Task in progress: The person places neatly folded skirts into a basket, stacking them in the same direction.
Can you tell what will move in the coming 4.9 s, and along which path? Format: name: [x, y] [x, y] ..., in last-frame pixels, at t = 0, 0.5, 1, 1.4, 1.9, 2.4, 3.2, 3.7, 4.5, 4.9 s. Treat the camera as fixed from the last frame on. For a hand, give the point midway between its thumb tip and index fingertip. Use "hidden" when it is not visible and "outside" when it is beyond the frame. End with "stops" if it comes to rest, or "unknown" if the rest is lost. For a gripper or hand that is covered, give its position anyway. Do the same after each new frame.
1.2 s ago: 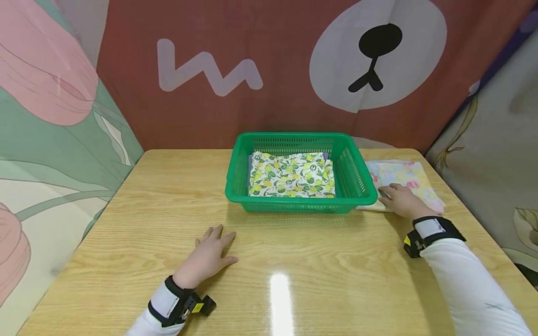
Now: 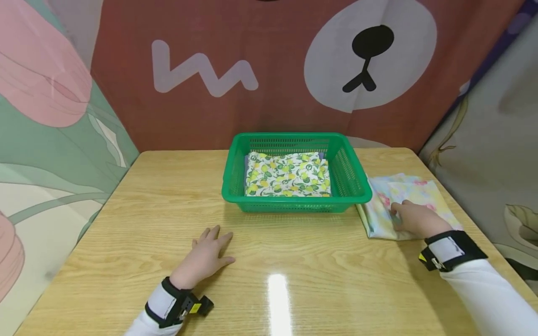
folded pastel floral skirt: [404, 205] [408, 221] [406, 234] [398, 245] [379, 255] [354, 260] [327, 257] [310, 258] [301, 255] [303, 256]
right hand: [396, 222] [396, 231] [393, 245] [385, 256] [361, 267] [338, 271] [304, 268] [284, 271] [283, 263] [351, 238]

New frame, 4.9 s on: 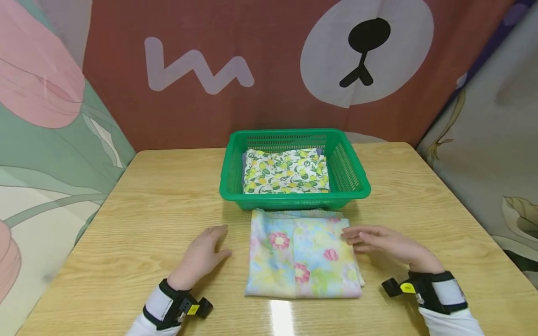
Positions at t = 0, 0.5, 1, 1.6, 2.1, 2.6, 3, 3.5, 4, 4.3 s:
folded pastel floral skirt: [303, 253] [303, 253] [303, 253] [303, 252] [303, 251] [306, 250] [304, 252] [302, 255] [297, 186] [295, 164]
left hand: [232, 238] [243, 241] [258, 241] [274, 242] [275, 241] [271, 239] [268, 239] [258, 240] [248, 194] [246, 173]

